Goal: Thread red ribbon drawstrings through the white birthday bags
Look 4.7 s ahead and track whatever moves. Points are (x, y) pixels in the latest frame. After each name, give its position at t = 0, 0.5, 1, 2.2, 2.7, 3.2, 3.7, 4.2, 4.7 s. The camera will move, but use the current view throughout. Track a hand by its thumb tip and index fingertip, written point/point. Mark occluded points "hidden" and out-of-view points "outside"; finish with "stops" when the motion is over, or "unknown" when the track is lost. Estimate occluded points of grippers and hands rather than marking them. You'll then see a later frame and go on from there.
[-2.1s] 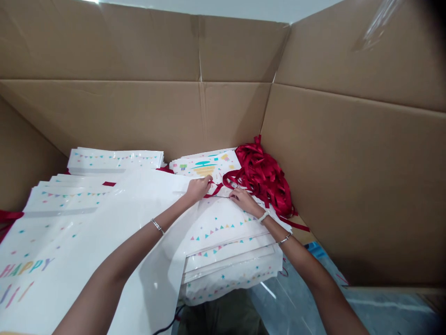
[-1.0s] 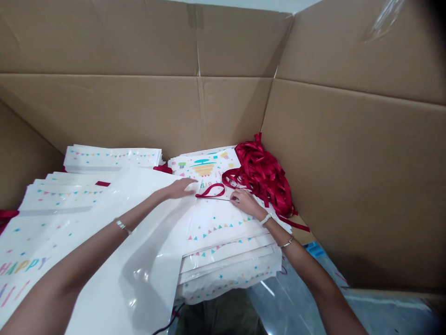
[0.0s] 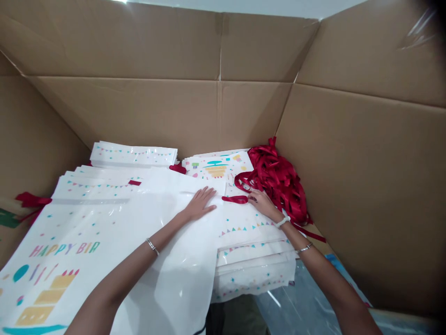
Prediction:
white plastic birthday bag: (173, 256) (191, 249) hidden (211, 242) stops
thin metal threading wire: (233, 201) (243, 200) (250, 203) hidden hidden hidden hidden hidden hidden
red ribbon: (236, 199) (245, 197) (245, 197) (175, 189) (173, 189) (172, 188) (174, 188) (173, 189) (171, 191)
left hand: (215, 206)/(216, 192) (232, 206)/(229, 190) unknown
right hand: (249, 198)/(246, 201) (252, 202)/(251, 202) (260, 210)/(261, 207) (254, 204)/(259, 198) (255, 205)/(260, 198) (254, 205)/(259, 198) (254, 205)/(259, 198) (254, 205)/(260, 198) (260, 193)/(266, 192)

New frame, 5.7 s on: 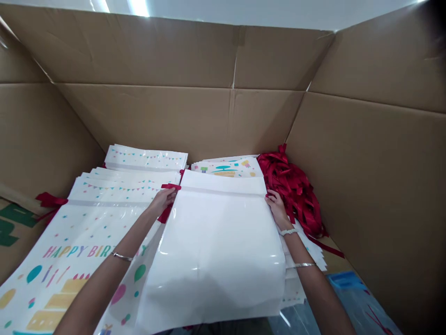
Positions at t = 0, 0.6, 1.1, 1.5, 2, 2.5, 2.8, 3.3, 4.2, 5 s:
white plastic birthday bag: (217, 249) (222, 240) (222, 239) (223, 240) (224, 240) (224, 241) (222, 240) (222, 241) (221, 243) (219, 250)
thin metal threading wire: hidden hidden hidden hidden hidden hidden hidden hidden (175, 193) (207, 192)
red ribbon: (171, 187) (174, 187) (175, 188) (176, 188) (177, 189) (178, 190) (176, 190) (174, 189) (179, 193) (173, 192)
left hand: (177, 188)/(175, 190) (175, 190)/(175, 190) (175, 188)/(177, 190) (175, 189)/(177, 189) (174, 189)/(178, 188) (175, 188)/(178, 190) (171, 186)/(174, 190) (167, 185)/(171, 188) (175, 195)/(177, 196) unknown

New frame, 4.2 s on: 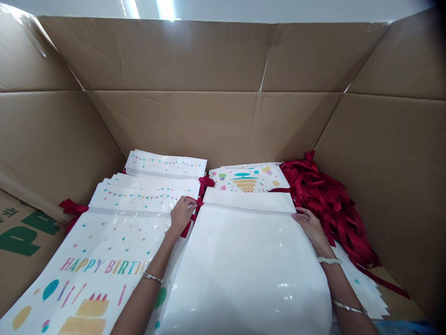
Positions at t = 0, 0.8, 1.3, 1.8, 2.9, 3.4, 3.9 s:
thin metal threading wire: (195, 203) (234, 206) (274, 209) (348, 235) (434, 286) (370, 272) (290, 234)
red ribbon: hidden hidden hidden hidden (313, 191) (297, 107) (198, 148)
right hand: (292, 215)/(295, 210) (294, 213)/(296, 208) (303, 226)/(288, 210) (427, 252)/(376, 251) outside/(437, 303) (369, 260)/(339, 271) (300, 243)/(285, 243)

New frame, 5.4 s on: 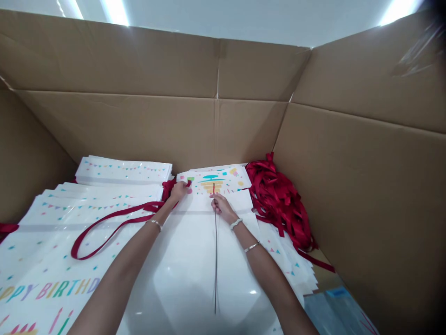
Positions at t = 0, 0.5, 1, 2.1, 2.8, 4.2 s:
thin metal threading wire: (216, 249) (233, 246) (228, 244) (212, 245) (212, 245) (216, 245)
red ribbon: (105, 228) (106, 223) (104, 225) (96, 224) (97, 222) (97, 220)
left hand: (188, 188)/(188, 188) (198, 197)/(200, 199) (208, 193)/(210, 197) (202, 183)/(198, 189) stops
right hand: (210, 191)/(210, 199) (209, 193)/(211, 201) (211, 190)/(213, 200) (205, 196)/(205, 203) (205, 196)/(205, 203) (204, 198)/(203, 207)

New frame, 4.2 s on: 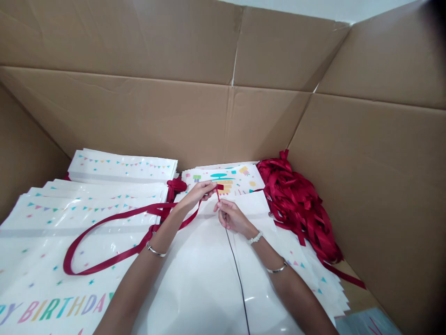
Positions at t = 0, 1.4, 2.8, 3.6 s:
thin metal threading wire: (234, 259) (243, 259) (313, 228) (368, 258)
red ribbon: (91, 231) (105, 262) (204, 260) (311, 216)
left hand: (219, 183)/(210, 194) (223, 185)/(220, 188) (188, 253)/(190, 235) (317, 175)/(313, 170)
right hand: (218, 202)/(216, 211) (223, 196)/(221, 203) (292, 140)/(283, 147) (349, 197)/(324, 197)

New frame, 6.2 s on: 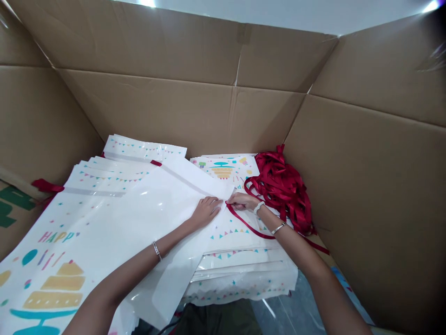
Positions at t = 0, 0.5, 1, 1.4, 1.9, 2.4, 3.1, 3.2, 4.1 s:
thin metal threading wire: hidden (252, 214) (248, 209) (252, 211) (254, 213) (263, 218) (263, 218) (263, 218) (271, 225)
red ribbon: hidden (250, 227) (252, 206) (253, 208) (252, 210) (258, 211) (268, 214) (272, 216) (266, 220)

